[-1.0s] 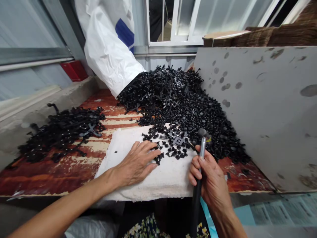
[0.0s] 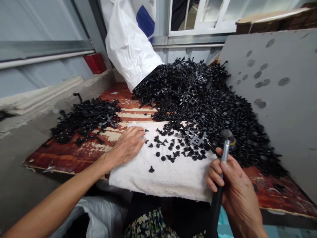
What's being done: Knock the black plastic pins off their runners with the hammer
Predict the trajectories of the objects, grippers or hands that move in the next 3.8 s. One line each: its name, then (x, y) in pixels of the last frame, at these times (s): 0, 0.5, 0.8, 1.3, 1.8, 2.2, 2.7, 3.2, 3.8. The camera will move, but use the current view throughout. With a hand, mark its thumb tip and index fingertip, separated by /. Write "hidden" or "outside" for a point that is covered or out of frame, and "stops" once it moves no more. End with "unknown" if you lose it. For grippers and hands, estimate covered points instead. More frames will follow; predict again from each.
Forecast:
left hand: (145, 139)/(147, 138) (147, 145)/(153, 139) (154, 143)/(159, 138) (139, 147)/(143, 146) (134, 150)/(141, 150) (128, 140)/(132, 139) (143, 141)/(146, 137) (140, 141)/(146, 141) (148, 143)/(155, 140)

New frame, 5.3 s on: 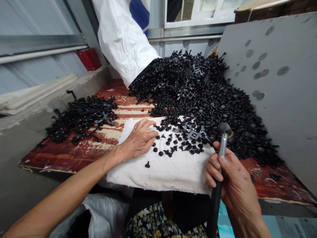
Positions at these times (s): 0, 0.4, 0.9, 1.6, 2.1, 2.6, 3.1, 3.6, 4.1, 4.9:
left hand: (153, 138)/(159, 138) (158, 139)/(164, 136) (158, 134)/(162, 134) (157, 136)/(161, 140) (164, 155)/(169, 152) (166, 161)/(173, 162) (167, 164)/(176, 163) (168, 168)/(179, 167) (176, 159)/(177, 150) (173, 118)/(176, 113)
right hand: (217, 154)/(216, 145) (217, 154)/(215, 144) (217, 154)/(214, 144) (218, 154)/(215, 145) (219, 154)/(215, 144) (220, 155)/(217, 145) (221, 156)/(218, 146) (221, 155)/(218, 146) (222, 156)/(219, 146) (226, 157)/(217, 145)

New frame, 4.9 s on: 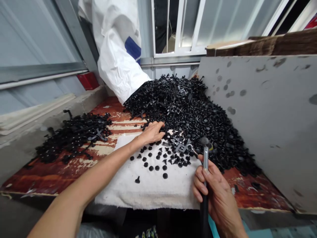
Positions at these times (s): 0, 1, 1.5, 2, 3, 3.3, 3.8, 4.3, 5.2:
small hammer with black and yellow head: (205, 175) (212, 193) (222, 228) (201, 233) (142, 181) (137, 177) (137, 167) (139, 153) (127, 193)
black plastic lattice runner: hidden (164, 150) (194, 236) outside (103, 224) (102, 227) (101, 228) (100, 227) (114, 224)
left hand: (163, 133)/(165, 128) (156, 150)/(152, 144) outside outside (103, 224)/(115, 225) (101, 225)/(112, 230) (100, 225)/(111, 230) (99, 225)/(111, 231) (115, 215)/(125, 226)
right hand: (203, 168)/(199, 158) (203, 184)/(201, 182) (212, 218)/(210, 207) (184, 227)/(188, 227) (144, 187)/(139, 188) (144, 181)/(139, 182) (141, 172)/(140, 174) (142, 157)/(141, 159) (116, 199)/(121, 202)

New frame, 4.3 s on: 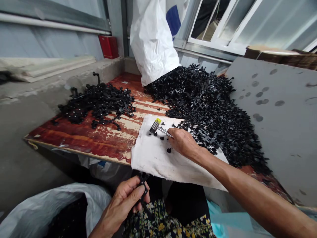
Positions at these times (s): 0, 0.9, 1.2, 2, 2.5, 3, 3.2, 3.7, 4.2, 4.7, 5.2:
small hammer with black and yellow head: (168, 134) (179, 163) (187, 164) (212, 190) (212, 191) (210, 188) (208, 185) (198, 154) (191, 154) (190, 155) (192, 158)
black plastic lattice runner: (142, 186) (167, 185) (171, 184) (164, 158) (164, 157) (162, 157) (162, 157) (162, 157) (160, 156) (160, 157) (185, 170)
left hand: (146, 185)/(148, 192) (170, 179)/(168, 189) (180, 175)/(170, 183) (176, 149)/(167, 154) (176, 150)/(167, 155) (167, 149)/(166, 155) (167, 149)/(166, 154) (167, 148)/(167, 154) (166, 150)/(165, 155) (165, 150)/(163, 156) (183, 170)/(178, 175)
right hand: (172, 138)/(169, 140) (172, 166)/(169, 170) (180, 166)/(178, 171) (214, 181)/(195, 176) (214, 182)/(194, 175) (211, 184)/(194, 177) (209, 186)/(195, 170) (204, 168)/(195, 148) (201, 168)/(187, 149) (202, 168)/(189, 148) (190, 160)/(189, 163)

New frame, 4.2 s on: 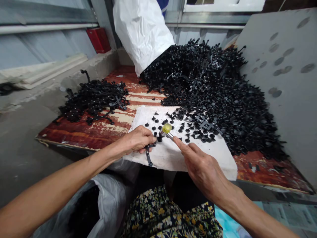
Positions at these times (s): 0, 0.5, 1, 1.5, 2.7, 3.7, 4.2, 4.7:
small hammer with black and yellow head: (178, 143) (177, 144) (178, 146) (184, 139) (201, 153) (190, 136) (186, 137) (210, 145)
black plastic lattice runner: (148, 147) (148, 148) (170, 159) (163, 145) (156, 135) (156, 134) (156, 135) (160, 140)
left hand: (155, 140)/(153, 145) (155, 140)/(151, 146) (169, 159)/(164, 164) (175, 144)/(163, 142) (164, 133)/(158, 132) (163, 133)/(158, 130) (162, 133)/(157, 131) (166, 139)/(161, 136)
right hand: (190, 156)/(173, 138) (190, 156)/(175, 136) (175, 149)/(175, 152) (178, 139)/(177, 142) (196, 153)/(191, 153) (201, 149)/(185, 132) (200, 151)/(183, 134) (209, 149)/(202, 132)

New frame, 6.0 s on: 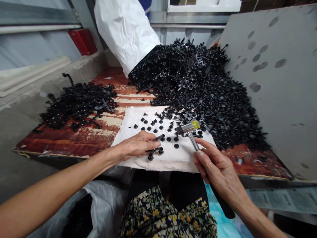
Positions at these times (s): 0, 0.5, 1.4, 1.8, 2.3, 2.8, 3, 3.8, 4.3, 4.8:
small hammer with black and yellow head: (198, 149) (197, 148) (192, 142) (181, 141) (181, 141) (189, 139) (180, 140) (186, 141) (191, 147) (203, 149)
black plastic lattice runner: (154, 145) (156, 143) (155, 145) (154, 145) (155, 146) (153, 145) (153, 145) (159, 155) (165, 155) (162, 150)
left hand: (167, 142)/(156, 149) (165, 148)/(157, 149) (168, 146)/(155, 146) (166, 145)/(155, 145) (161, 139)/(152, 145) (158, 140)/(149, 144) (159, 139)/(149, 145) (167, 149)/(154, 155) (159, 144)/(152, 159) (168, 144)/(162, 153)
right hand: (196, 149)/(191, 139) (196, 152)/(191, 140) (194, 146)/(184, 134) (188, 147)/(177, 134) (187, 148)/(176, 135) (193, 147)/(181, 129) (191, 149)/(176, 133) (180, 145)/(174, 138) (182, 150)/(182, 149) (197, 148)/(194, 150)

